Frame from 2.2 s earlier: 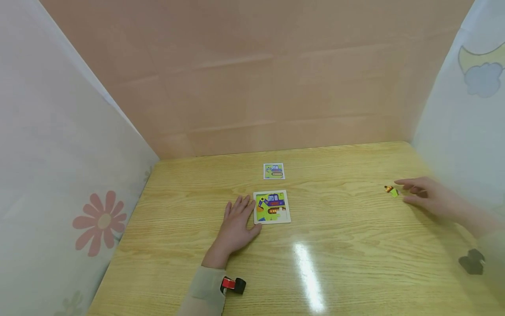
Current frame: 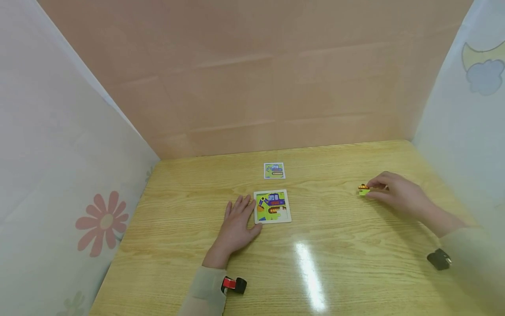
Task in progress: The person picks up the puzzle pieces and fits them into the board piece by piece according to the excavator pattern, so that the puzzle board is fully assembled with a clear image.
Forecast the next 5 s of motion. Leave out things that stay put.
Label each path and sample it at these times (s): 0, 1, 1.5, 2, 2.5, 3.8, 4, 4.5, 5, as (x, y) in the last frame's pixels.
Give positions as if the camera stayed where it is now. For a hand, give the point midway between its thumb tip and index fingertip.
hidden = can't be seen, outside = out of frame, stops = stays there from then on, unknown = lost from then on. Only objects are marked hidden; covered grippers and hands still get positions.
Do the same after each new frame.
green puzzle piece with red and orange stripe: (364, 190) (312, 197) (291, 204) (282, 212) stops
right hand: (374, 193) (320, 203) (299, 209) (291, 215) (289, 219) stops

